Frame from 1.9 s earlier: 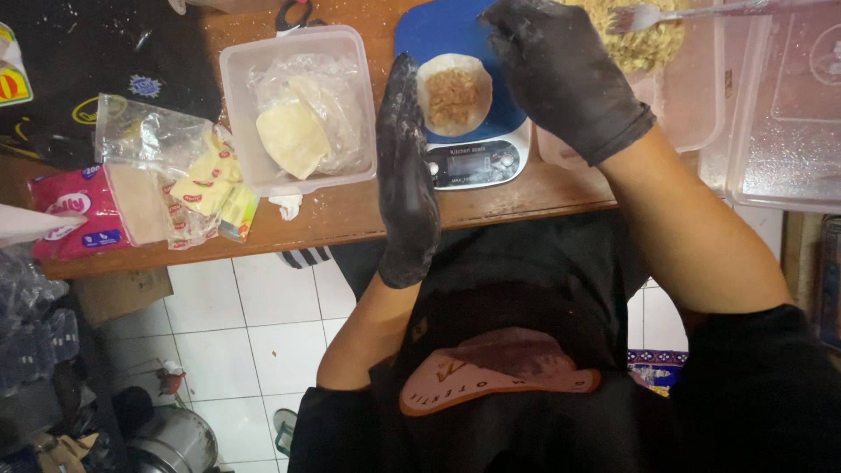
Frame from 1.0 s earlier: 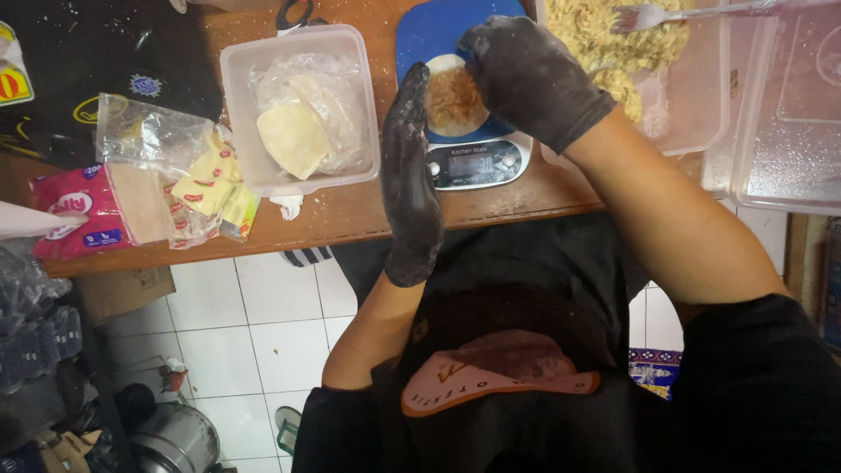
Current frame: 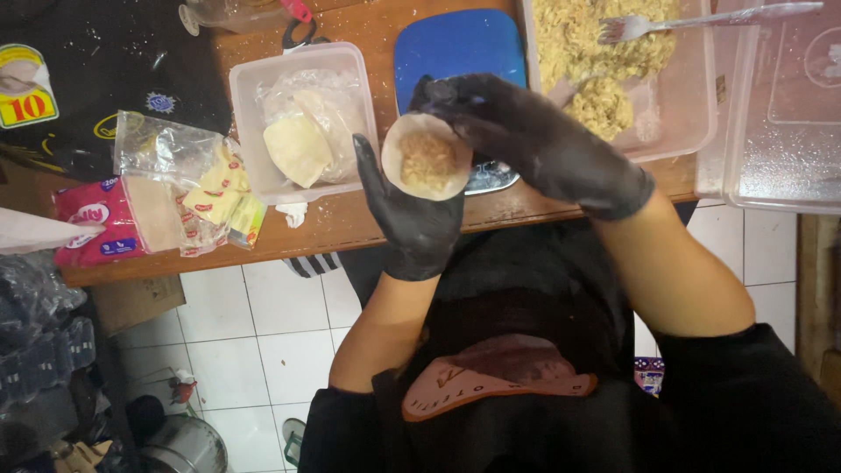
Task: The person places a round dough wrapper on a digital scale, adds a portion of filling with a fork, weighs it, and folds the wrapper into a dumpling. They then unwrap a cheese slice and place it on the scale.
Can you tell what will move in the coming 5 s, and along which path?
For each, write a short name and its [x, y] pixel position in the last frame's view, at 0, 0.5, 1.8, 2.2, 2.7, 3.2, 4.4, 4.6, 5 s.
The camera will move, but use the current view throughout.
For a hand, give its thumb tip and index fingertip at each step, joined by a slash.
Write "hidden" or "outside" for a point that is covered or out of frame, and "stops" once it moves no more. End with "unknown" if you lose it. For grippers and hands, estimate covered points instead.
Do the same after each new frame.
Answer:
dumpling wrapper with filling: [427, 158] [455, 151] [453, 160] [449, 156] [453, 160] [444, 164] [466, 148] [458, 151] [454, 146]
left hand: [360, 137]/[416, 84] [408, 134]/[427, 112] [410, 131]/[462, 103] [406, 123]/[464, 88] [403, 133]/[439, 111] [483, 169]/[401, 140] [483, 172]/[419, 125] [480, 173]/[418, 125] [477, 176]/[419, 124]
right hand: [464, 124]/[439, 97] [501, 154]/[502, 133] [488, 154]/[496, 149] [492, 148]/[493, 136] [492, 152]/[501, 136] [482, 149]/[486, 132] [489, 139]/[499, 127] [492, 147]/[495, 145] [484, 146]/[487, 138]

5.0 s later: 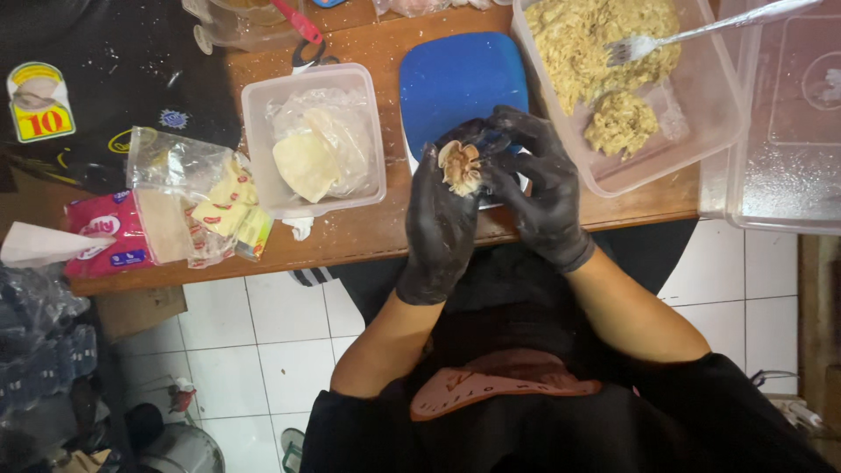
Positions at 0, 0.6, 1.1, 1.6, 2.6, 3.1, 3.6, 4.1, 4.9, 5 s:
dumpling wrapper with filling: [460, 167] [472, 172] [466, 177] [484, 187] [471, 182] [517, 156] [490, 177] [505, 202] [475, 188] [484, 193]
metal fork: [696, 30] [696, 30] [696, 30] [696, 30] [696, 30] [668, 44] [629, 96] [566, 177] [559, 131] [559, 142]
left hand: [481, 195]/[425, 144] [474, 200]/[423, 145] [471, 201]/[422, 146] [463, 195]/[430, 137] [520, 184]/[510, 159] [542, 175]/[530, 132] [538, 171]/[505, 171] [551, 197]/[525, 188] [522, 182]/[487, 168] [526, 180]/[497, 171]
right hand: [488, 167]/[492, 158] [490, 163]/[493, 156] [480, 166]/[484, 152] [460, 210]/[467, 144] [548, 137]/[541, 96] [671, 50]/[661, 40] unknown

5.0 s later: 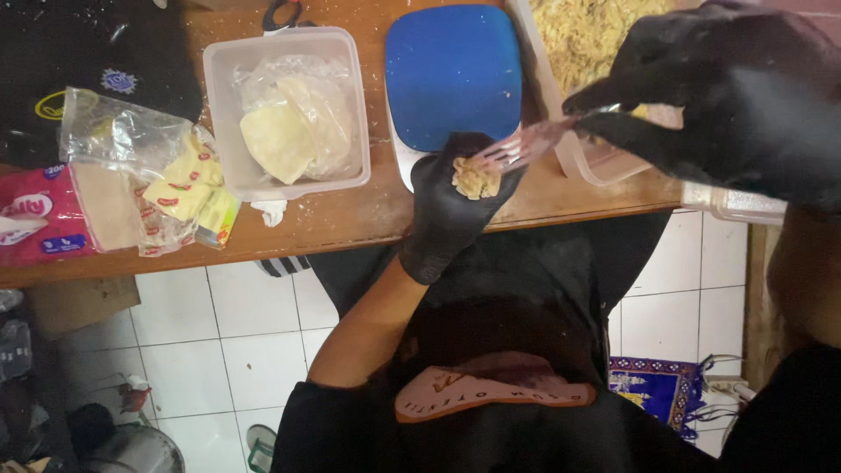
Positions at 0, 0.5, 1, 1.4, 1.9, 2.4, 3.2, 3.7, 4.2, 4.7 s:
dumpling wrapper with filling: [476, 177] [483, 188] [466, 171] [477, 185] [486, 189] [476, 182] [484, 168] [496, 191] [505, 165] [499, 157]
metal fork: [578, 117] [556, 144] [571, 111] [554, 135] [577, 138] [554, 140] [600, 102] [566, 153] [593, 125] [640, 34]
left hand: [520, 165]/[490, 154] [534, 181]/[500, 172] [513, 162]/[482, 147] [529, 172]/[508, 171] [534, 186]/[497, 184] [525, 177]/[499, 162] [529, 184]/[496, 154] [542, 181]/[511, 184] [532, 173]/[519, 133] [546, 160]/[509, 151]
right hand: [575, 126]/[566, 110] [576, 135]/[569, 141] [579, 120]/[566, 100] [563, 137]/[556, 126] [580, 133]/[584, 130] [571, 134]/[545, 133] [585, 125]/[576, 117] [572, 149]/[591, 149] [598, 122]/[603, 114] [675, 41]/[674, 31]

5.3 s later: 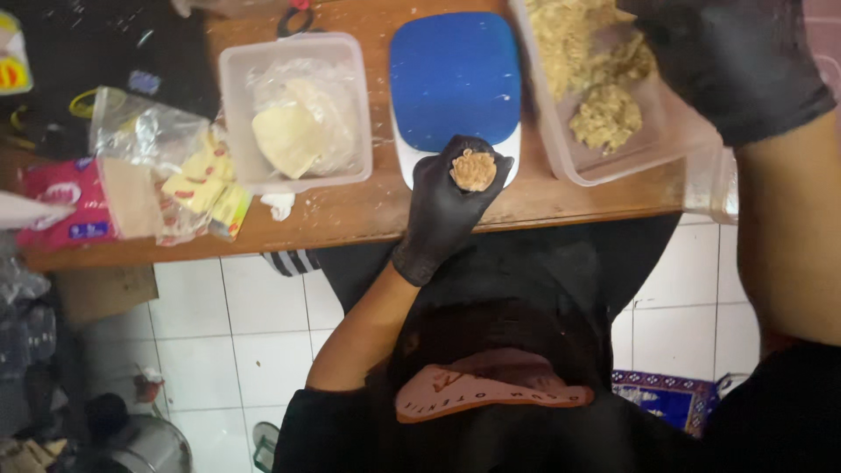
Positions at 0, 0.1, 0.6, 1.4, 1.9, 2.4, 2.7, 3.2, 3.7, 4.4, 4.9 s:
dumpling wrapper with filling: [473, 169] [453, 183] [222, 279] [197, 272] [208, 253] [283, 230] [347, 199] [386, 179] [402, 164] [447, 158] [446, 146]
soft cheese in red-printed wrap: [200, 172] [200, 172] [200, 172] [177, 180] [181, 139] [333, 141] [419, 118] [481, 140] [485, 132] [507, 136] [521, 121]
left hand: [510, 162]/[490, 157] [484, 173]/[469, 169] [232, 251]/[230, 259] [203, 246]/[209, 259] [218, 225]/[225, 234] [318, 198]/[299, 179] [389, 168]/[369, 151] [434, 155]/[412, 132] [450, 146]/[426, 122] [479, 151]/[460, 132] [471, 148]/[453, 127]
right hand: [621, 24]/[623, 6] [573, 33]/[575, 19] [221, 221]/[193, 217] [208, 189]/[164, 159] [203, 134]/[181, 100] [323, 160]/[317, 80] [422, 139]/[427, 70] [480, 164]/[476, 121] [464, 147]/[468, 92] [474, 141]/[474, 111] [488, 147]/[494, 111]

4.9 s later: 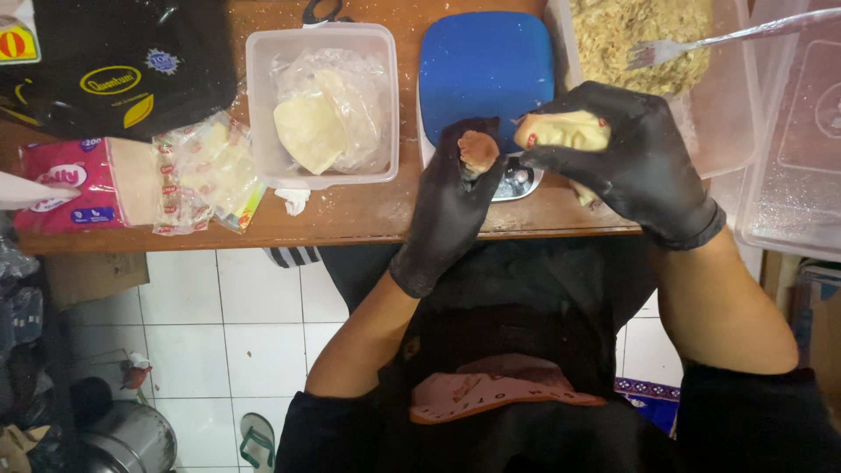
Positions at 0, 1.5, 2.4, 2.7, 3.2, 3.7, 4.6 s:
dumpling wrapper with filling: [477, 152] [503, 174] [425, 213] [284, 250] [225, 228] [278, 194] [325, 184]
soft cheese in red-printed wrap: [562, 133] [558, 157] [487, 132] [262, 181] [187, 171] [203, 163] [203, 163]
square plastic tub of dough wrappers: [322, 105] [322, 105] [322, 105] [322, 105] [322, 105] [326, 100] [344, 39]
left hand: [503, 156]/[486, 134] [527, 179]/[504, 168] [453, 216]/[430, 212] [298, 235]/[284, 242] [229, 207]/[216, 206] [299, 177]/[266, 175] [338, 176]/[326, 169]
right hand: [526, 157]/[534, 121] [512, 189]/[500, 156] [464, 190]/[457, 85] [240, 240]/[200, 170] [181, 177]/[158, 158] [334, 173]/[336, 176] [363, 133]/[342, 98]

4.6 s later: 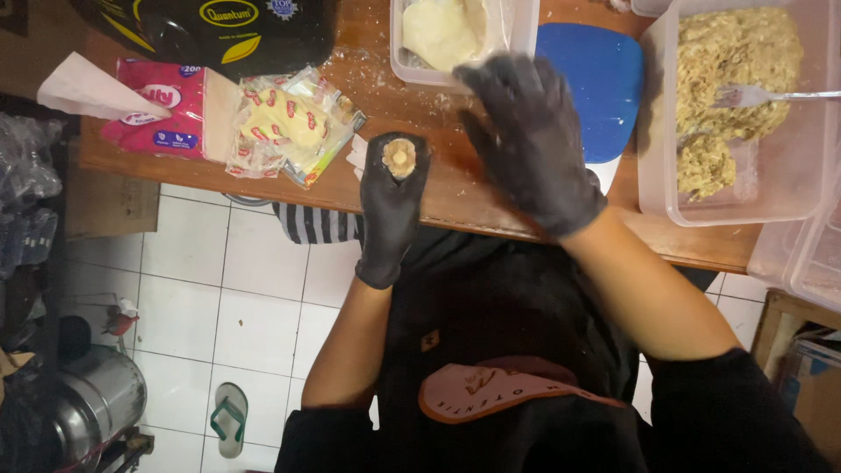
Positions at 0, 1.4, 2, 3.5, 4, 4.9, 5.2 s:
dumpling wrapper with filling: [398, 158] [584, 100] stops
pack of cheese slices: [322, 138] [322, 138] [333, 138] [361, 181] [357, 184] [374, 164] [347, 147]
flat wrapped cheese slice: hidden hidden hidden hidden hidden [406, 167] [410, 131]
left hand: [426, 149]/[415, 141] [403, 164]/[405, 146] [332, 159]/[314, 133] [343, 150]/[327, 115] [357, 162]/[329, 115] [420, 156]/[345, 128] [379, 147]/[297, 107]
right hand: [464, 111]/[459, 73] [480, 156]/[483, 161] [346, 108]/[362, 118] [397, 221]/[397, 213] [392, 200]/[390, 195] [389, 168]/[387, 156] [429, 137]/[432, 120]

